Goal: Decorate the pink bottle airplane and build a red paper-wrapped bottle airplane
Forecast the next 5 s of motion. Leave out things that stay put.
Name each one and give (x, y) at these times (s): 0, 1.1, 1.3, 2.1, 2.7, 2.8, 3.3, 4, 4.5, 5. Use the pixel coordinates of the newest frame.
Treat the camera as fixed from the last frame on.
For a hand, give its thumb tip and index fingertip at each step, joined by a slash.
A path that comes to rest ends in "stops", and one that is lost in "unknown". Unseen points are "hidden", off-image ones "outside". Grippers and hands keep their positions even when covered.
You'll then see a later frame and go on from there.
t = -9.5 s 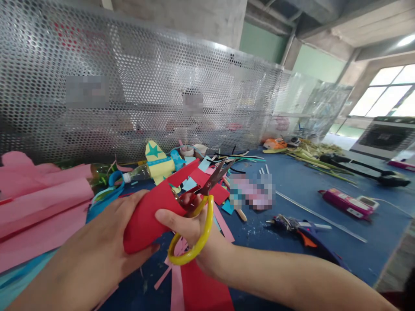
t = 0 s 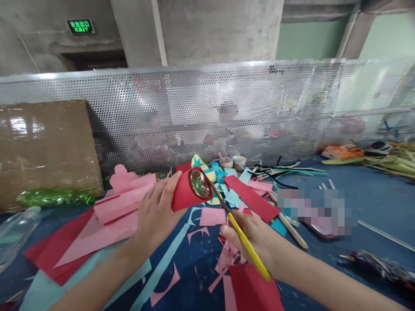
green bottle wrapped in red paper: (182, 192) (183, 188) (182, 187) (184, 195) (180, 195) (178, 195) (177, 197) stops
left hand: (188, 200)/(179, 173) (194, 197)/(182, 168) (193, 198)/(182, 167) (195, 210)/(189, 174) (191, 213)/(185, 172) (190, 214)/(186, 176) (188, 219)/(192, 178) (190, 219)/(194, 181) (192, 222)/(191, 179) (187, 224)/(192, 178)
right hand: (218, 223)/(235, 235) (219, 220)/(245, 226) (221, 221)/(244, 226) (221, 225)/(243, 225) (221, 226)/(247, 226) (220, 227)/(247, 227) (222, 232)/(243, 226) (226, 233)/(233, 233) (222, 232)/(235, 230) (221, 235)/(246, 231)

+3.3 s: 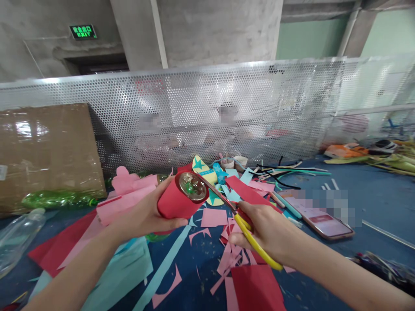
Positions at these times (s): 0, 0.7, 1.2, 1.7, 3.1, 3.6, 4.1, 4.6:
green bottle wrapped in red paper: (178, 199) (180, 199) (181, 200) (177, 200) (181, 217) (200, 261) (209, 261) (214, 236)
left hand: (188, 220)/(193, 179) (191, 220)/(195, 182) (193, 223)/(192, 180) (188, 225)/(193, 179) (188, 192)/(190, 197) (191, 251)/(226, 263) (201, 218)/(234, 249) (222, 226)/(225, 221)
right hand: (223, 234)/(244, 227) (227, 235)/(234, 234) (223, 233)/(236, 231) (223, 236)/(248, 232) (240, 213)/(244, 217) (230, 222)/(212, 204) (229, 206)/(218, 222) (234, 194)/(228, 200)

